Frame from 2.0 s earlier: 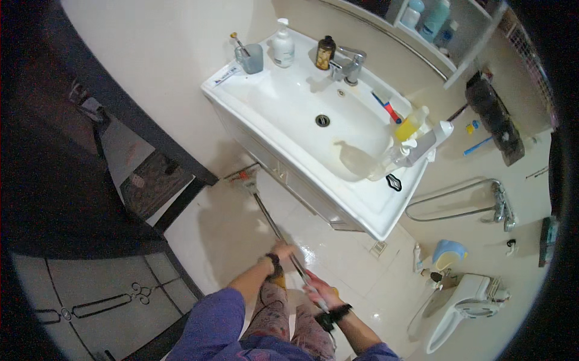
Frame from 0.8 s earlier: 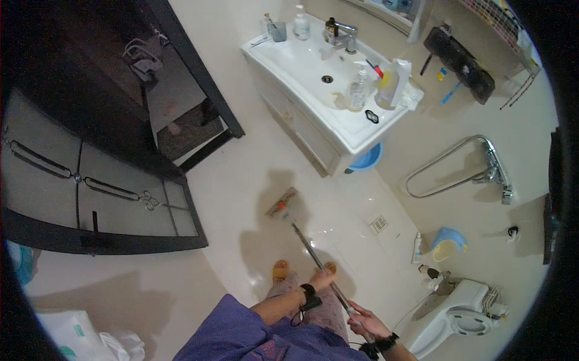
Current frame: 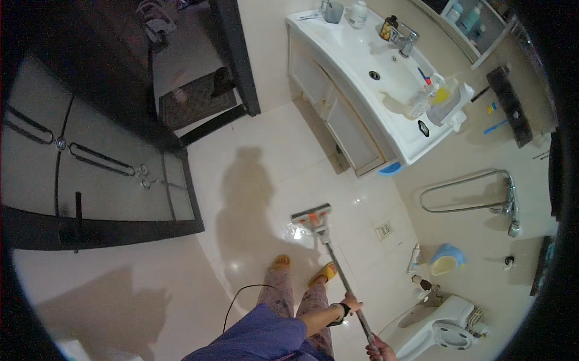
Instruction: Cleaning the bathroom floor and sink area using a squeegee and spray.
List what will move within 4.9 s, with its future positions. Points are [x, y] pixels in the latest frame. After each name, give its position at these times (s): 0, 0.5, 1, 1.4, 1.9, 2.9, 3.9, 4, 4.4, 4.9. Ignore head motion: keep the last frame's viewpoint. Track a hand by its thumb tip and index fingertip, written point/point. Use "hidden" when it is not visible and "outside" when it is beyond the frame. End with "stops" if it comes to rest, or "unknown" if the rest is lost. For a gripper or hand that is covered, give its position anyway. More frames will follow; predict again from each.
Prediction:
long-handled floor squeegee: [345, 282] [305, 293] [284, 286] [394, 265] [445, 269] [441, 270] [434, 285] [439, 289] [448, 280] [427, 263]
left hand: [364, 302]/[352, 302] [321, 299]/[319, 302] [289, 278]/[294, 281] [395, 266]/[394, 273] [432, 277]/[429, 280] [429, 286]/[421, 289] [407, 295]/[402, 292] [414, 299]/[409, 296] [425, 285]/[430, 282] [446, 264]/[444, 265]
right hand: [370, 347]/[373, 336] [344, 346]/[340, 332] [333, 300]/[326, 297] [458, 280]/[454, 290] [487, 298]/[478, 307] [467, 323]/[460, 327] [450, 323]/[446, 327] [447, 329]/[445, 332] [448, 291]/[454, 290] [410, 253]/[403, 256]

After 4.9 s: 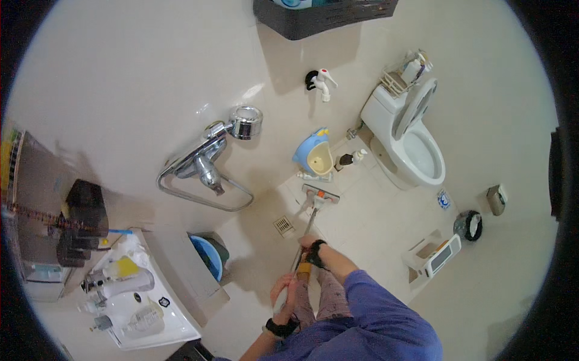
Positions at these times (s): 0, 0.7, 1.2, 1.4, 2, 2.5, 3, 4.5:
long-handled floor squeegee: [301, 246] [285, 278] [295, 264] [259, 256] [293, 247] [342, 180] [445, 140] [440, 136]
left hand: [292, 281]/[294, 282] [263, 315]/[264, 317] [284, 274]/[286, 270] [241, 272]/[241, 273] [255, 302]/[250, 295] unknown
right hand: [294, 242]/[298, 244] [280, 270]/[278, 274] [302, 253]/[299, 257] [260, 248]/[258, 253] [344, 229]/[337, 228] [426, 166]/[416, 167] [448, 157]/[438, 163] [467, 137]/[464, 128]

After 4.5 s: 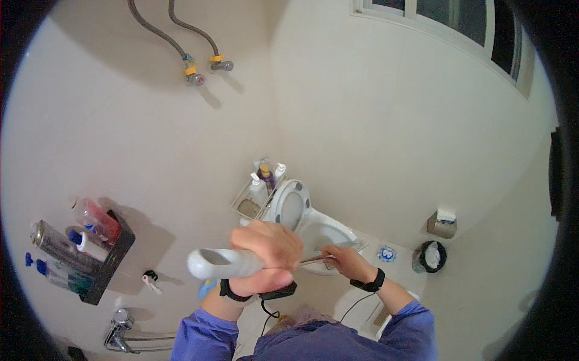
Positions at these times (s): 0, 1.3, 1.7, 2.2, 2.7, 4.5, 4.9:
long-handled floor squeegee: [306, 260] [339, 178] stops
left hand: [284, 277]/[264, 272] [281, 341]/[271, 344] outside outside unknown
right hand: [326, 262]/[321, 252] [326, 225]/[327, 228] [289, 291]/[284, 290] outside outside outside outside

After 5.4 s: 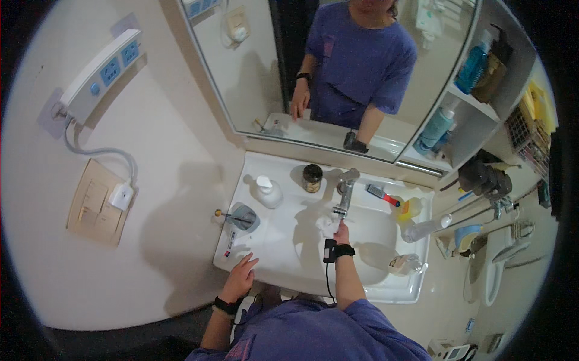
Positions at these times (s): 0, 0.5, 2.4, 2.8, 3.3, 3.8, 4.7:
grey cup with toothbrush: [243, 218] [243, 218] [226, 265] [225, 257] [227, 260] [226, 263] [239, 256]
white cleaning wipe: [327, 225] [336, 224] [260, 254] [298, 273] [270, 264] [270, 261] [333, 238]
left hand: [253, 271]/[258, 259] [234, 238]/[225, 226] [214, 268]/[214, 275] [214, 257]/[214, 262] [216, 259]/[215, 264] [214, 261]/[215, 266] [227, 258]/[224, 265]
right hand: [339, 218]/[332, 215] [342, 214]/[335, 213] [264, 267]/[252, 263] [311, 282]/[298, 274] [278, 273]/[269, 262] [278, 273]/[268, 261] [339, 228]/[333, 227]

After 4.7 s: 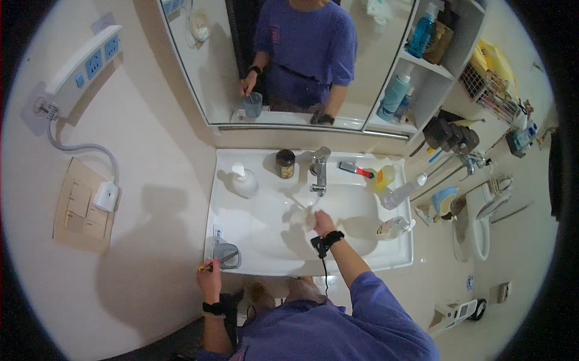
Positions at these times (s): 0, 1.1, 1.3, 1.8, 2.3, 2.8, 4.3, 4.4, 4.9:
grey cup with toothbrush: [226, 255] [224, 264] [223, 265] [223, 265] [222, 268] [222, 265] [235, 249] [225, 259] [230, 256]
white cleaning wipe: [313, 221] [311, 205] [312, 206] [310, 205] [259, 209] [253, 219] [268, 211] [254, 225] [256, 231]
left hand: [215, 260]/[213, 268] [214, 270]/[214, 275] [213, 271]/[213, 276] [215, 272]/[214, 277] [214, 274]/[215, 281] [212, 269]/[214, 276] [231, 253]/[223, 257] [220, 263]/[214, 267] [225, 259]/[218, 261]
right hand: [316, 211]/[310, 211] [313, 195]/[306, 197] [320, 193]/[307, 195] [312, 198]/[305, 197] [257, 211]/[262, 205] [250, 225]/[256, 215] [266, 211]/[273, 198] [254, 233]/[255, 217] [261, 234]/[260, 225]

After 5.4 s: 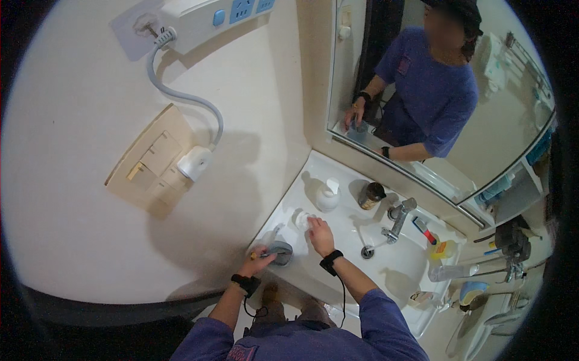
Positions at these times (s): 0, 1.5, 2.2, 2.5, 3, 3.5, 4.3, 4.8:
grey cup with toothbrush: [280, 253] [274, 276] [280, 283] [265, 291] [253, 295] stops
small white toothpaste tube: hidden hidden [273, 269] [252, 279] [234, 279] [233, 278] [235, 278] [238, 279]
white cleaning wipe: [304, 220] [290, 206] [289, 214] [289, 212] [271, 240] [269, 249] [264, 255] [290, 284]
left hand: [274, 255]/[267, 250] [259, 277]/[258, 274] [270, 281]/[268, 275] [250, 293]/[249, 286] [236, 294]/[234, 290] [238, 293]/[237, 288] stops
right hand: [309, 232]/[311, 221] [294, 216]/[293, 200] [278, 270]/[274, 262] [286, 220]/[293, 203] [280, 249]/[267, 240] [281, 257]/[267, 255] [274, 261]/[258, 250] [302, 287]/[292, 277]

